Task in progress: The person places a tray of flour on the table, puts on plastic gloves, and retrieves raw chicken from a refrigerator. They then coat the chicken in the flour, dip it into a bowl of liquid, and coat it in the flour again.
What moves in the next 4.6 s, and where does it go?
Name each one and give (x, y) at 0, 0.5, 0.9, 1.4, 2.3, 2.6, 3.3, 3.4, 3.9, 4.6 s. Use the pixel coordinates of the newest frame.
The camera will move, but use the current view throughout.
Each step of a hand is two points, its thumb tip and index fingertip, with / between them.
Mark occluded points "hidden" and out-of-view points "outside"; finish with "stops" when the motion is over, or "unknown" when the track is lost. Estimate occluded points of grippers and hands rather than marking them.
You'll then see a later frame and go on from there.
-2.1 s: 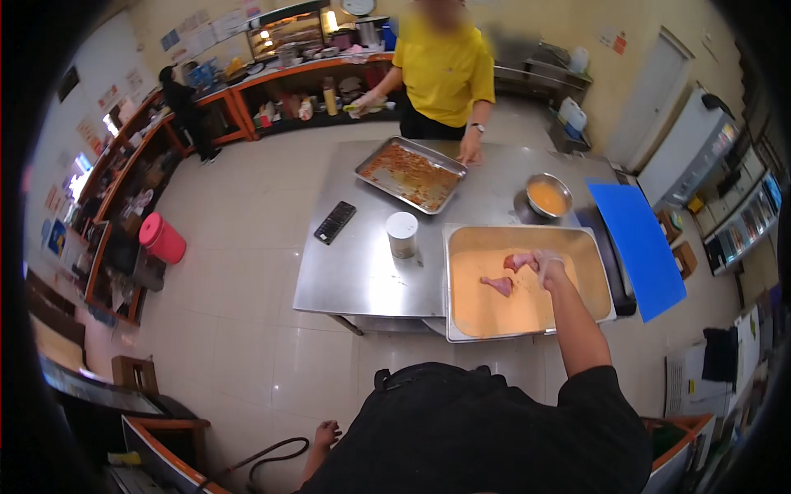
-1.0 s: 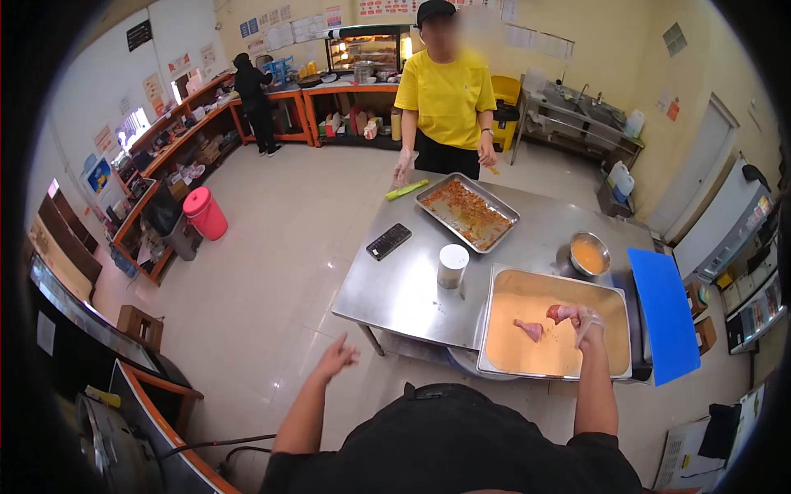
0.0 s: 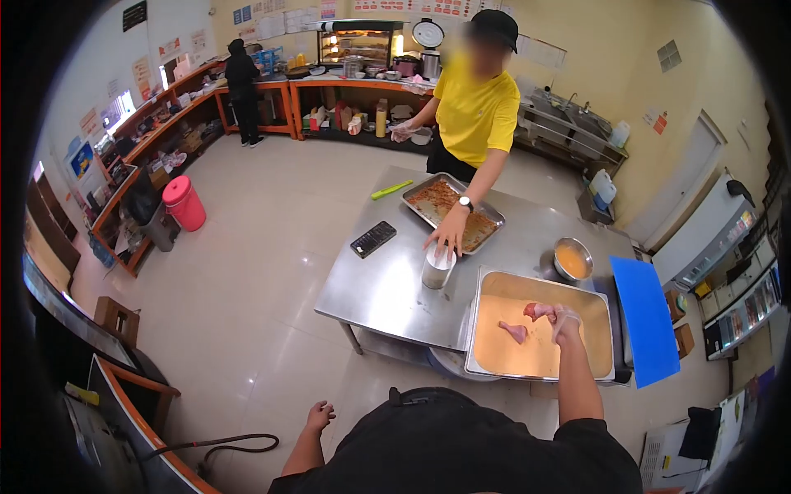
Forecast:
raw chicken drumstick: (538, 310) (540, 312) (540, 312) (534, 310) (524, 313) (524, 312) (521, 315) stops
left hand: (331, 406)/(326, 403) (329, 432)/(323, 430) (332, 422)/(328, 419) (352, 408)/(348, 407) (394, 403)/(384, 399) (389, 422)/(378, 420) (388, 431)/(379, 431) (393, 414)/(382, 411) (545, 325)/(545, 292) (504, 309)/(517, 284)
right hand: (554, 306)/(557, 309) (556, 308)/(558, 312) (558, 306)/(560, 310) (552, 304)/(553, 307) (548, 304)/(550, 306) (549, 302)/(550, 305) (551, 304)/(551, 302) (556, 303)/(555, 301) (552, 299)/(540, 295) (509, 313)/(515, 305)

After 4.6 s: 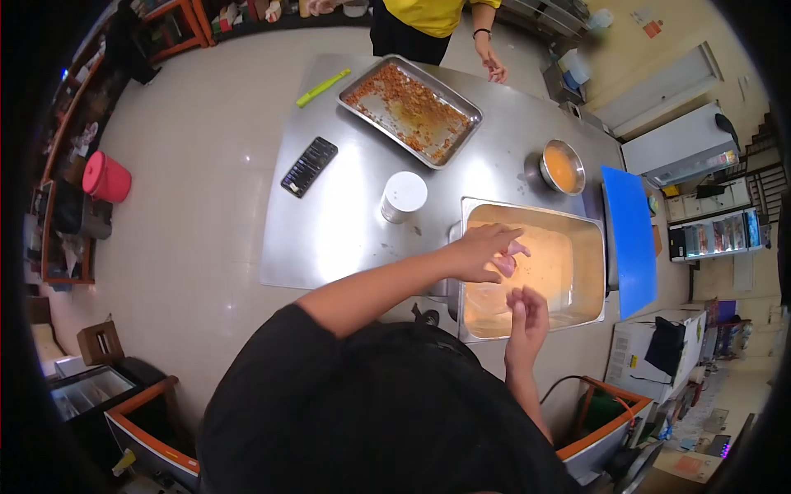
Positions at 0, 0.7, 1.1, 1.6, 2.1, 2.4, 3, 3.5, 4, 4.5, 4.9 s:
clear jar with green contents: (398, 205) (347, 259) (348, 333) (340, 360) (346, 364) (343, 375) (339, 384) (334, 394) (335, 294) (354, 208) (361, 211)
white round jar lid: (405, 191) (351, 238) (351, 346) (348, 382) (349, 386) (352, 388) (359, 421) (349, 423) (399, 325) (389, 241) (435, 249)
left hand: (502, 273)/(519, 241) (325, 310)/(311, 243) (343, 374)/(368, 319) (329, 385)/(372, 330) (350, 410)/(349, 347) (350, 407)/(376, 350) (357, 413)/(385, 391) (352, 421)/(388, 387) (324, 343)/(339, 273) (368, 232)/(338, 194) (351, 274)/(322, 243)
right hand: (518, 305)/(524, 289) (335, 263)/(337, 214) (333, 358)/(323, 329) (350, 403)/(319, 387) (335, 398)/(329, 361) (353, 407)/(337, 385) (346, 425)/(363, 419) (354, 430)/(373, 427) (394, 328)/(412, 324) (382, 233)/(395, 233) (467, 316)/(472, 306)

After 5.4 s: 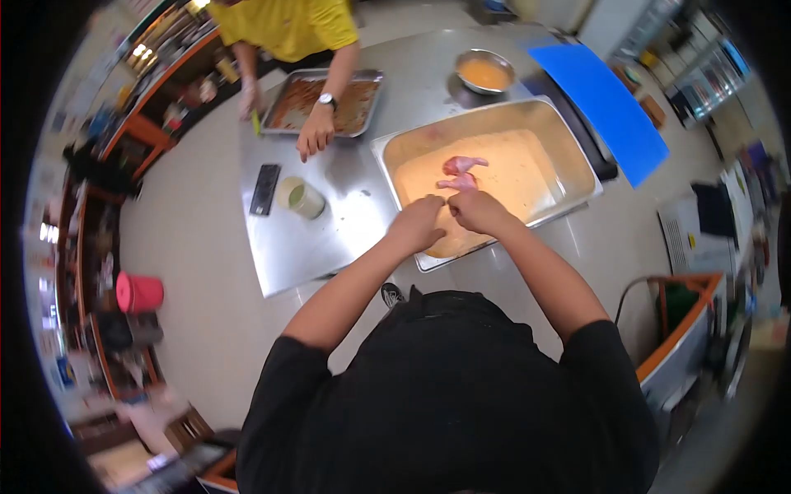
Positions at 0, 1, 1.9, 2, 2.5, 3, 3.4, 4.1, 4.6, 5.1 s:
raw chicken drumstick: (461, 164) (461, 164) (461, 164) (461, 164) (442, 169) (438, 186) hidden hidden hidden hidden
raw chicken drumstick: (461, 183) (461, 183) (461, 183) (461, 183) (461, 183) (436, 198) hidden hidden hidden hidden
left hand: (444, 227)/(445, 208) (515, 191)/(509, 190) (549, 179)/(544, 178) (542, 181)/(539, 179) (399, 252)/(397, 249) (399, 322)/(399, 321) (411, 360)/(411, 358) (411, 365)/(408, 364) stops
right hand: (458, 213)/(455, 205) (530, 137)/(499, 138) (501, 168)/(495, 139) (494, 163)/(491, 137) (460, 183)/(453, 168) (453, 192)/(440, 176) (435, 192)/(420, 174) (471, 198)/(454, 181) (462, 204)/(442, 196) (444, 183)/(439, 168)

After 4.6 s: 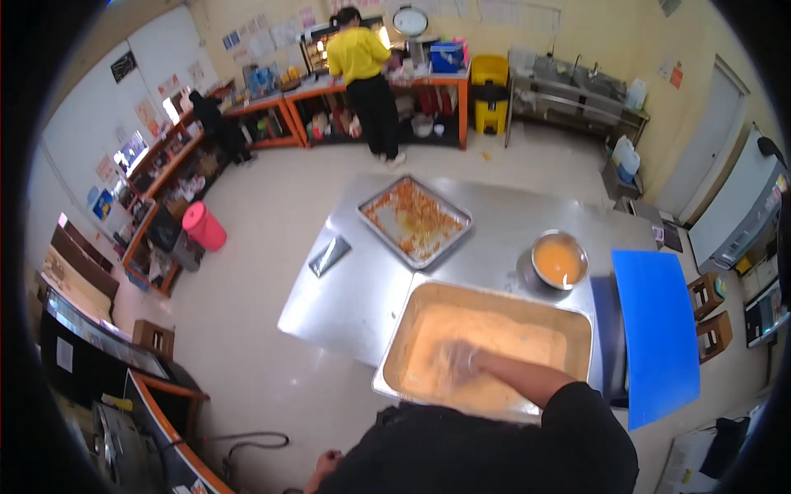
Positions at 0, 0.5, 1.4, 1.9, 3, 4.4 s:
right hand: (449, 373)/(439, 358) (439, 352)/(451, 336) (466, 354)/(468, 334) (435, 362)/(438, 347) (444, 372)/(437, 347) (428, 360)/(430, 342)

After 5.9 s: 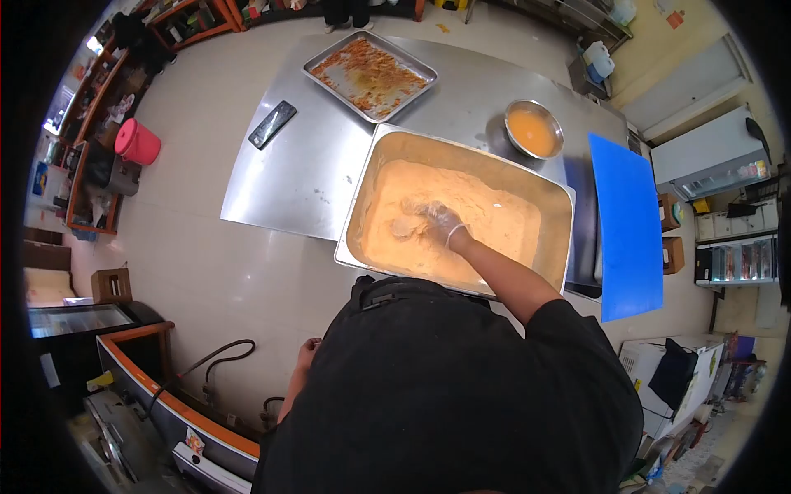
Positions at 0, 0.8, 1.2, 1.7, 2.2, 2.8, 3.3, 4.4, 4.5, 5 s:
raw chicken drumstick: (418, 206) (428, 228) (428, 227) (426, 230) (506, 213) (564, 213) (602, 139) (552, 122) (551, 123) (541, 128)
raw chicken drumstick: (405, 226) (411, 204) (407, 202) (408, 204) (496, 202) (554, 199) (581, 129) (538, 119) (538, 119) (529, 128)
deep steel tray of flour: (455, 212) (455, 212) (455, 212) (455, 212) (455, 212) (478, 222) (513, 201) (501, 196) stops
left hand: (320, 342)/(320, 340) (295, 322)/(297, 320) (294, 299)/(296, 298) (297, 311)/(299, 309) (292, 309)/(294, 307) (359, 241)/(361, 229) (430, 239)/(422, 227) (378, 365)/(374, 359) (377, 363)/(372, 355) (382, 379)/(377, 372)
right hand: (423, 228)/(420, 208) (439, 212)/(444, 198) (425, 214)/(434, 205) (428, 214)/(431, 201) (519, 207)/(515, 201) (570, 188)/(564, 187) (593, 123)/(587, 114) (541, 112)/(536, 112) (540, 117)/(533, 113) (539, 144)/(534, 140)

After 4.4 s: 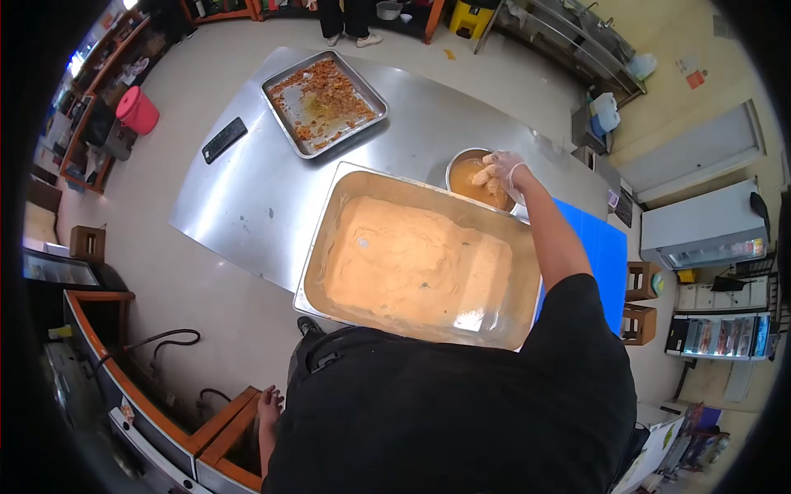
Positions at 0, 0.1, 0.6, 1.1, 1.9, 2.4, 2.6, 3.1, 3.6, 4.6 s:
raw chicken drumstick: (494, 183) (494, 184) (488, 187) (499, 195) (401, 270) (395, 275) (395, 275) hidden hidden hidden
raw chicken drumstick: (483, 175) (483, 176) (477, 183) (485, 184) (385, 261) (374, 259) (374, 259) hidden hidden hidden
left hand: (275, 393)/(274, 386) (273, 391)/(271, 383) (280, 405)/(278, 398) (282, 396)/(280, 388) (294, 398)/(288, 388) (282, 406)/(281, 399) (281, 406)/(278, 399) (290, 412)/(287, 405) (281, 403)/(278, 396) (282, 393)/(282, 385)
right hand: (490, 168)/(485, 166) (487, 173)/(481, 167) (486, 202)/(482, 197) (497, 174)/(496, 168) (424, 244)/(422, 234) (424, 250)/(425, 237) (406, 231)/(402, 218) (386, 275)/(380, 269) (396, 303)/(394, 263) (410, 252)/(417, 241)

